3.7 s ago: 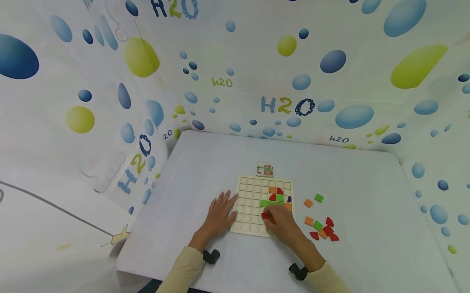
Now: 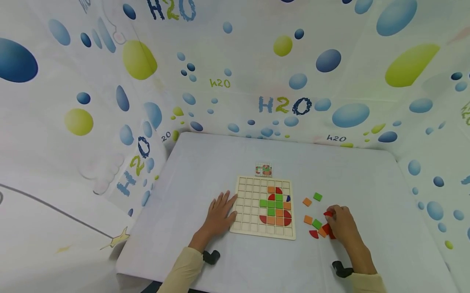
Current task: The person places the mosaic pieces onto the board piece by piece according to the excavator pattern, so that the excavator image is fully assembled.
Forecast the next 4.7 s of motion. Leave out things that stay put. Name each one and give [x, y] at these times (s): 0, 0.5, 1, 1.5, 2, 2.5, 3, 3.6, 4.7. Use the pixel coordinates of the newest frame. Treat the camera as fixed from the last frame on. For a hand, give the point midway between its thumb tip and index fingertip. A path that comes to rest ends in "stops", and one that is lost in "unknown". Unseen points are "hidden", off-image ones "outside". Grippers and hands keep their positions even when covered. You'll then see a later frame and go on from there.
red quarter-circle tile: [328, 213] [327, 214] [310, 207] [271, 209] [263, 209] stops
right hand: [322, 215] [321, 215] [304, 208] [265, 212] [257, 213] [256, 214] [256, 213] [255, 215] [308, 190]

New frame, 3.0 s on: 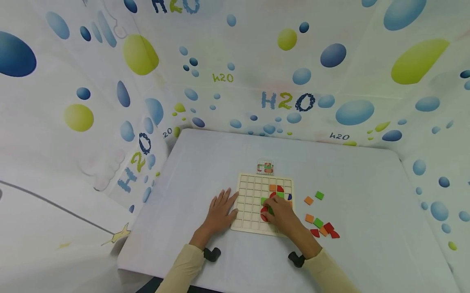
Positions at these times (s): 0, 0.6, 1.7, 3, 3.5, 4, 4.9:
green square tile: [319, 195] [319, 195] [319, 195] [319, 194] [318, 192] [280, 192] [265, 194]
right hand: [257, 211] [256, 212] [310, 188] [313, 194] [312, 192] [274, 191] [258, 195]

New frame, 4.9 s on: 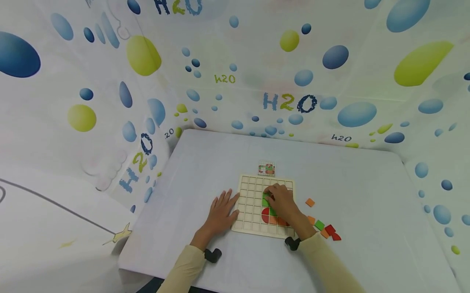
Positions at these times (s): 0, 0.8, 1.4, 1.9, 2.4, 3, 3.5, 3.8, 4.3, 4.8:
red quarter-circle tile: [336, 237] [336, 237] [335, 237] [339, 232] [340, 229] [335, 208] [294, 185] [272, 186] [266, 186] [266, 187]
right hand: [258, 196] [276, 200] [327, 230] [331, 232] [335, 229] [329, 210] [289, 185] [265, 186] [258, 187] [259, 188]

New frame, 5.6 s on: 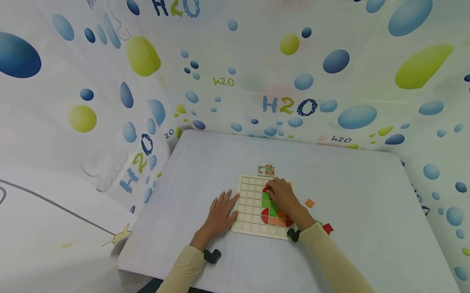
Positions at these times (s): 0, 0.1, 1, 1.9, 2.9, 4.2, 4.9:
orange square tile: [310, 203] [310, 203] hidden [310, 203] [300, 190] [258, 195] [258, 195]
right hand: [260, 190] [260, 190] [283, 186] [305, 202] [294, 189] [252, 198] [280, 196]

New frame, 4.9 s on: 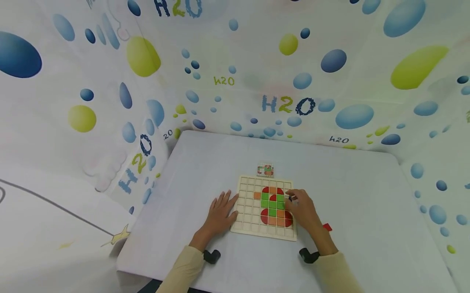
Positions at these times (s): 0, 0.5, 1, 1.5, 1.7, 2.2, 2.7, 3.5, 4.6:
orange square tile: [310, 220] [311, 219] [310, 211] [305, 198] [300, 192] [259, 190] [250, 194] stops
right hand: [279, 196] [305, 219] [305, 211] [300, 197] [293, 191] [252, 190] [243, 197] [243, 197] [309, 226]

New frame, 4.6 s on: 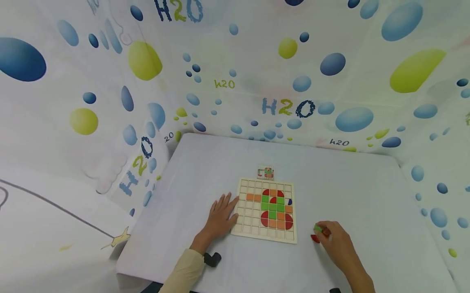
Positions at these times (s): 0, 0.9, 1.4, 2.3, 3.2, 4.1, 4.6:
red quarter-circle tile: [315, 238] [314, 237] [312, 238] [302, 231] [253, 195] [244, 194] [243, 196]
right hand: [309, 229] [310, 242] [306, 240] [298, 234] [247, 197] [238, 196] [237, 198]

